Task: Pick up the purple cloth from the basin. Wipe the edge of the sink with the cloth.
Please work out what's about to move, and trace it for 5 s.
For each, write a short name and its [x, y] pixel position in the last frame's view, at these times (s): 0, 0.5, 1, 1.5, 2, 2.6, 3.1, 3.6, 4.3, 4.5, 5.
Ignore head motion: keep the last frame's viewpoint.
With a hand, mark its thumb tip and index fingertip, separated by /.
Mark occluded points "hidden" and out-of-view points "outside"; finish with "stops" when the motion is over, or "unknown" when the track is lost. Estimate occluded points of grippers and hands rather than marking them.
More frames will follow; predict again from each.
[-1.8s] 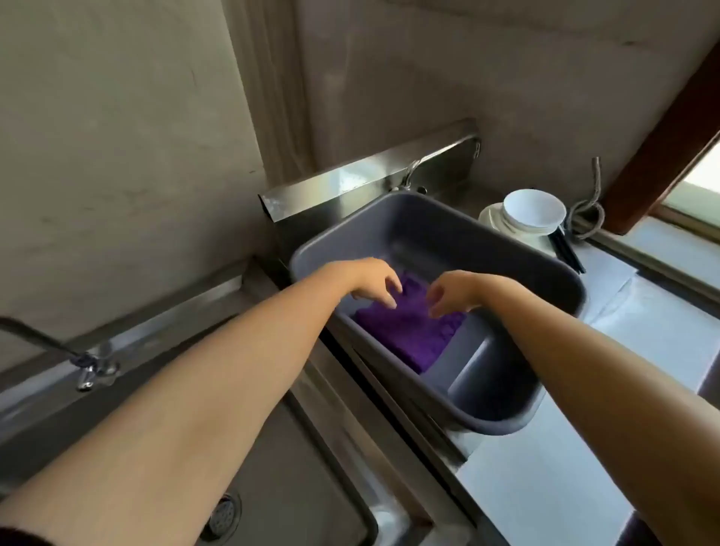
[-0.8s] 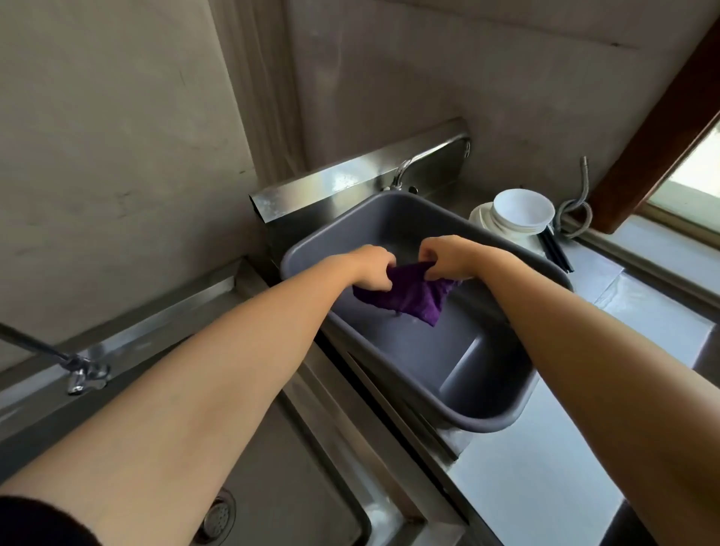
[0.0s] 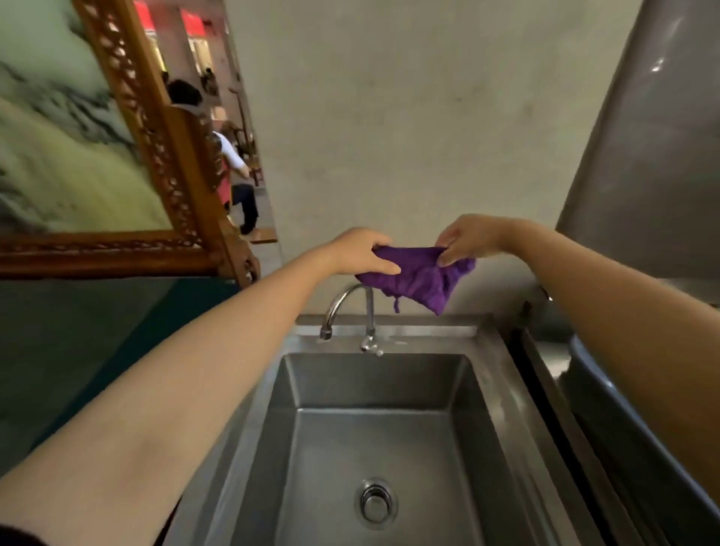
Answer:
purple cloth: [416, 276] [253, 349] [258, 391] [259, 382] [260, 370] [268, 348] [300, 348] [305, 353] [292, 349] [275, 352] [276, 331]
left hand: [400, 272]/[392, 264] [232, 345]/[235, 338] [236, 397]/[236, 380] [240, 411]/[232, 394] [242, 410]/[230, 394] [253, 376]/[241, 362] [258, 375]/[242, 360] stops
right hand: [439, 264]/[435, 264] [261, 335]/[268, 336] [267, 383]/[274, 390] [240, 405]/[246, 383] [249, 383]/[256, 361] [262, 355]/[263, 345] [305, 369]/[298, 340] [306, 363]/[305, 337] [282, 348]/[298, 331] [271, 356]/[270, 338] [266, 326]/[270, 318]

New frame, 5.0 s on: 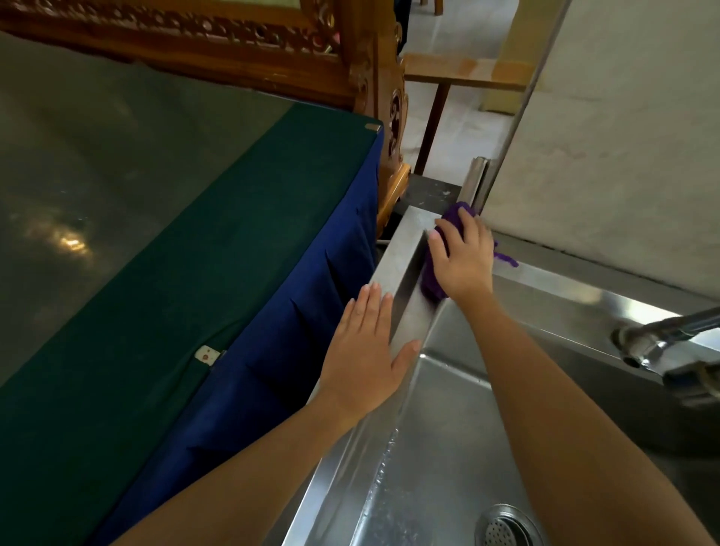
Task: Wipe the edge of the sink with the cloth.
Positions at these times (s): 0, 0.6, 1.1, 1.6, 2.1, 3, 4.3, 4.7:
purple cloth: [447, 245] [440, 238] [418, 261] [388, 335] [310, 502] [379, 300] outside outside
left hand: [417, 337]/[386, 284] [417, 335]/[385, 287] [409, 336]/[387, 288] [353, 456]/[334, 395] outside/[276, 532] [348, 524]/[320, 424] outside outside
right hand: [434, 233]/[440, 218] [438, 226]/[446, 206] [410, 261]/[417, 233] [378, 334]/[386, 299] [304, 516]/[293, 465] [373, 268]/[382, 251] outside/[225, 510] outside

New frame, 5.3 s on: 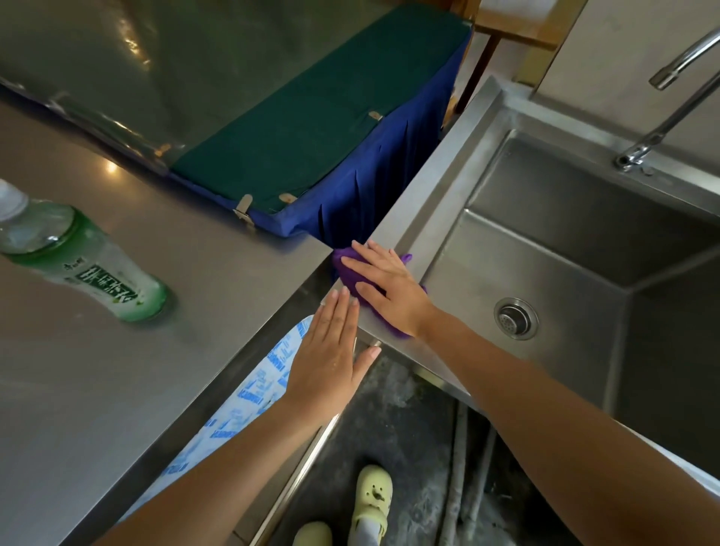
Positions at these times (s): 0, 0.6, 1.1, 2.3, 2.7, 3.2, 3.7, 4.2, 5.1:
purple cloth: [362, 277] [394, 305] [412, 310] [595, 433] [678, 483] [635, 438] outside outside outside
left hand: [377, 335]/[349, 301] [380, 348]/[355, 296] [381, 333]/[361, 294] [544, 402]/[538, 353] [571, 416]/[557, 367] [571, 416]/[547, 369] [602, 429]/[584, 380] [703, 492]/[685, 441] outside
right hand: [359, 279]/[344, 253] [389, 305]/[394, 288] [408, 287]/[421, 272] [600, 422]/[594, 411] [698, 468]/[682, 468] [619, 439]/[606, 424] outside outside outside

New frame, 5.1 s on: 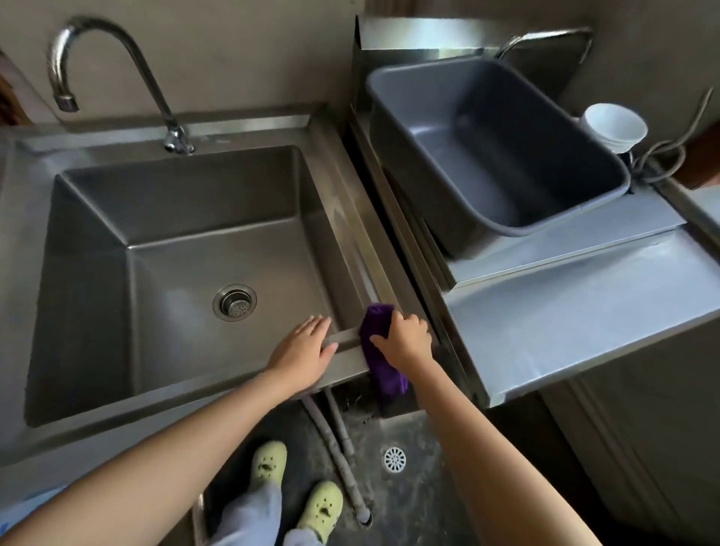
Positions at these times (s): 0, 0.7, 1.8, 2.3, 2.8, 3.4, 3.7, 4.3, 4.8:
purple cloth: [381, 347] [387, 252] [386, 291] [368, 252] [349, 215] [333, 175] [325, 160] [313, 131] [301, 134]
left hand: [335, 339]/[328, 312] [378, 257]/[380, 234] [378, 308]/[388, 277] [371, 271]/[368, 239] [352, 230]/[348, 204] [334, 184]/[330, 160] [326, 169]/[323, 146] [314, 138]/[310, 119] [299, 139]/[297, 121]
right hand: [375, 336]/[396, 321] [390, 265]/[397, 246] [391, 309]/[404, 284] [377, 276]/[387, 250] [357, 236]/[366, 209] [335, 196]/[354, 168] [324, 181]/[346, 151] [312, 153]/[332, 123] [314, 151]/[334, 123]

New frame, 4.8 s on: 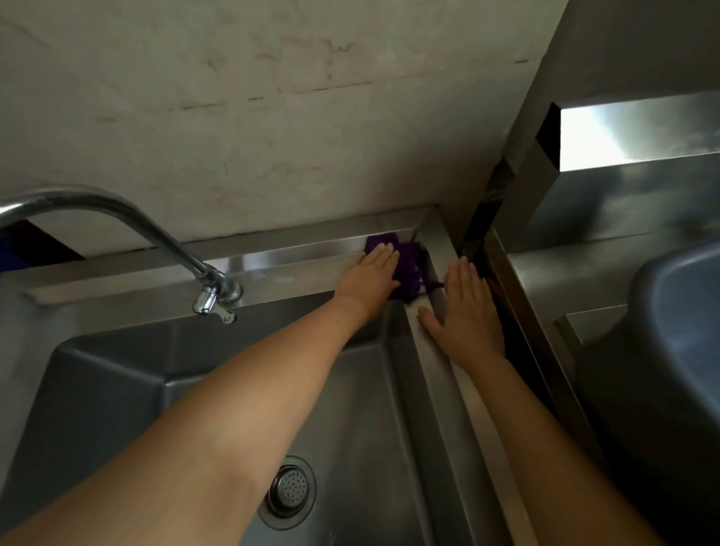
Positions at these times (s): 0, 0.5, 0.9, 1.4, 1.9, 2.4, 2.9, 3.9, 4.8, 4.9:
purple cloth: [398, 265] [358, 280] [322, 284] [248, 253] [313, 263] [234, 270] [237, 266] [258, 276] [375, 269] [372, 277]
left hand: [395, 276]/[393, 243] [355, 282]/[354, 266] [315, 275]/[318, 263] [175, 231]/[148, 224] [168, 210]/[178, 246] [173, 212]/[187, 248] [178, 216]/[187, 245] [181, 210]/[188, 241] [183, 210]/[192, 228] [185, 210]/[191, 231]
right hand: [420, 303]/[457, 257] [394, 303]/[421, 260] [315, 288]/[320, 253] [245, 263]/[247, 234] [313, 267]/[319, 254] [227, 258]/[196, 271] [238, 259]/[228, 266] [254, 293]/[264, 282] [356, 279]/[386, 252] [356, 302]/[375, 269]

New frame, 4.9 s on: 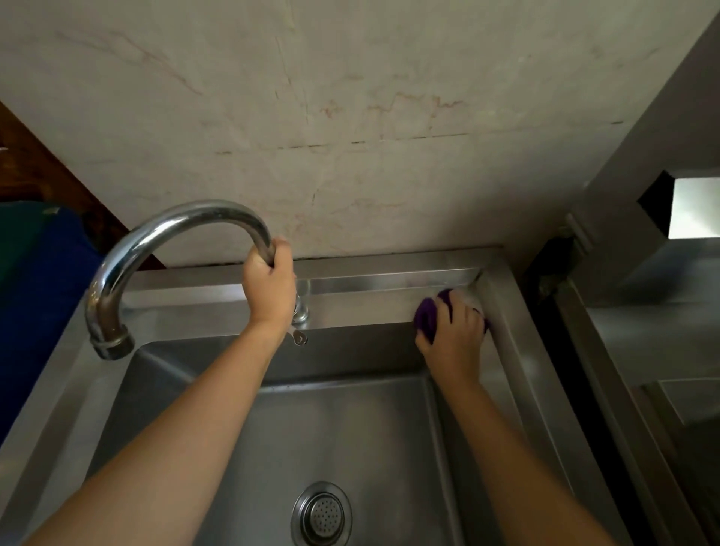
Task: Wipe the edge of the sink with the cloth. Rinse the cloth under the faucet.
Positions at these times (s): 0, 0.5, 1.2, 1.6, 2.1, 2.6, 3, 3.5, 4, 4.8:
purple cloth: [436, 314] [347, 306] [423, 294] [353, 344] [192, 350] [146, 338] [226, 392] [237, 391] [232, 386] [249, 391]
small metal faucet lever: [297, 335] [297, 335] [297, 335] [297, 335] [297, 335] [297, 335] [297, 335] [297, 335] [281, 336] [280, 329]
left hand: [281, 238]/[285, 258] [284, 237]/[283, 263] [284, 267]/[287, 270] [281, 297]/[277, 275] [131, 439]/[93, 396] [136, 440]/[107, 405] [182, 399]/[174, 373] [219, 377]/[228, 374] [206, 374]/[221, 373] [224, 381]/[242, 378]
right hand: [418, 337]/[439, 306] [330, 323]/[339, 293] [410, 298]/[435, 284] [348, 354]/[355, 334] [186, 354]/[195, 342] [127, 356]/[133, 321] [217, 384]/[225, 379] [312, 320]/[299, 337] [279, 311]/[288, 340] [278, 309]/[287, 334]

